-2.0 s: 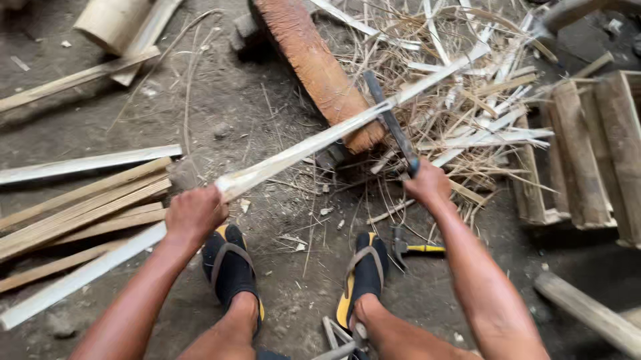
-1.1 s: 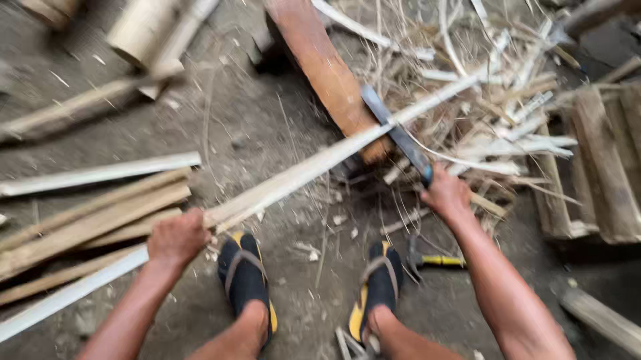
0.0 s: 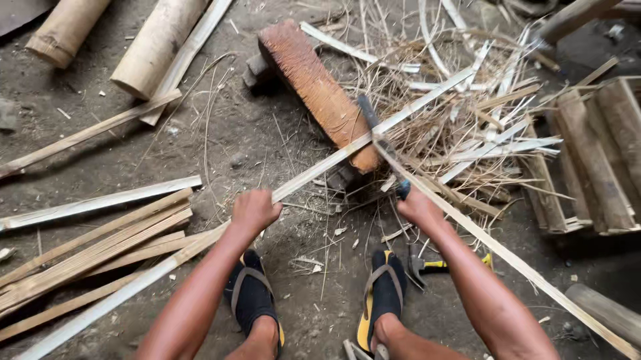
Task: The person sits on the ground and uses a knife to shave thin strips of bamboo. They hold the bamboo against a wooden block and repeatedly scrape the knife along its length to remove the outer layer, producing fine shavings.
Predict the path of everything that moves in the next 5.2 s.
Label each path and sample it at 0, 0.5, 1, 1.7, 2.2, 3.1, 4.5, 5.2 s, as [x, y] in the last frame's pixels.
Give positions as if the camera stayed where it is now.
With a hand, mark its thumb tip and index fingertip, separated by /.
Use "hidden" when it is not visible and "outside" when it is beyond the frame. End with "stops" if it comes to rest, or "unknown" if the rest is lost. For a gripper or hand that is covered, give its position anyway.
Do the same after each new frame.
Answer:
long knife with blue handle: [382, 143] [377, 143] [379, 151] [440, 120] [376, 179] [381, 173] [379, 147] [314, 185]
long pale bamboo strip: [255, 207] [218, 226] [215, 234] [220, 232] [264, 198] [264, 198] [349, 132] [351, 130]
thin curved bamboo shaving: hidden hidden hidden [313, 133] [313, 133] [352, 159] hidden hidden
left hand: [277, 201]/[267, 198] [225, 225]/[219, 226] [208, 239]/[201, 239] [201, 247]/[193, 245] [264, 180]/[254, 156] [328, 165]/[327, 170] [290, 182]/[288, 178] [292, 194]/[284, 199]
right hand: [402, 205]/[401, 194] [400, 207]/[409, 183] [419, 206]/[419, 194] [458, 181]/[464, 175] [380, 225]/[392, 213] [377, 228]/[389, 219] [397, 199]/[413, 192] [357, 216]/[373, 207]

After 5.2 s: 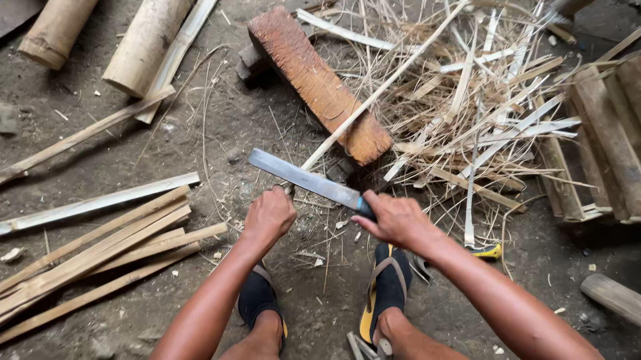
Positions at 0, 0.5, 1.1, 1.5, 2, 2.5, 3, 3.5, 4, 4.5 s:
long knife with blue handle: [311, 182] [326, 165] [399, 112] [403, 107] [323, 151] [357, 130] [370, 121] [392, 118] [322, 182] [334, 152]
long pale bamboo strip: [346, 125] [347, 123] [330, 144] [309, 155] [323, 133] [324, 140] [321, 147] [330, 142] [347, 143] [332, 145]
left hand: [288, 193]/[281, 197] [289, 190]/[281, 191] [225, 235]/[223, 231] [195, 259]/[194, 252] [282, 196]/[280, 198] [257, 221]/[251, 227] [237, 232]/[236, 231] [246, 227]/[232, 220] [267, 218]/[260, 222] [267, 215]/[263, 217]
right hand: [356, 215]/[374, 204] [363, 204]/[381, 195] [404, 154]/[424, 153] [417, 152]/[436, 155] [351, 203]/[372, 195] [382, 182]/[399, 182] [398, 159]/[416, 159] [417, 160]/[438, 157] [358, 214]/[378, 207] [358, 211]/[379, 206]

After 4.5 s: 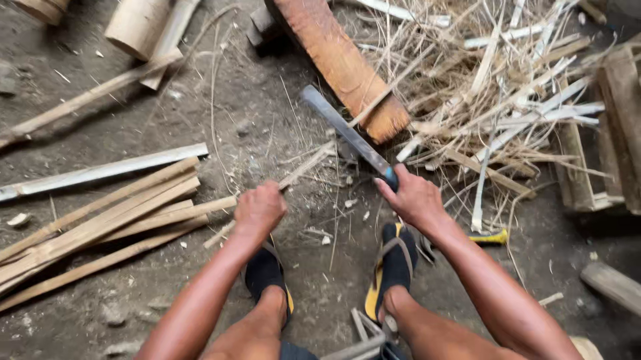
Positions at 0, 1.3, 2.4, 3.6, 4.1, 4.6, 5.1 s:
long knife with blue handle: [350, 136] [389, 109] [361, 136] [390, 120] [426, 94] [446, 97] [362, 137]
long pale bamboo strip: [349, 128] [327, 137] [310, 155] [248, 199] [245, 197] [251, 197] [284, 179]
left hand: [277, 196]/[273, 198] [217, 222]/[208, 216] [306, 169]/[296, 174] [250, 196]/[243, 208] [245, 196]/[236, 210] [247, 204]/[239, 210] [289, 183]/[276, 193]
right hand: [371, 196]/[392, 193] [414, 157]/[431, 159] [386, 185]/[404, 182] [410, 162]/[427, 166] [439, 136]/[456, 143] [459, 143]/[474, 148] [390, 186]/[408, 183]

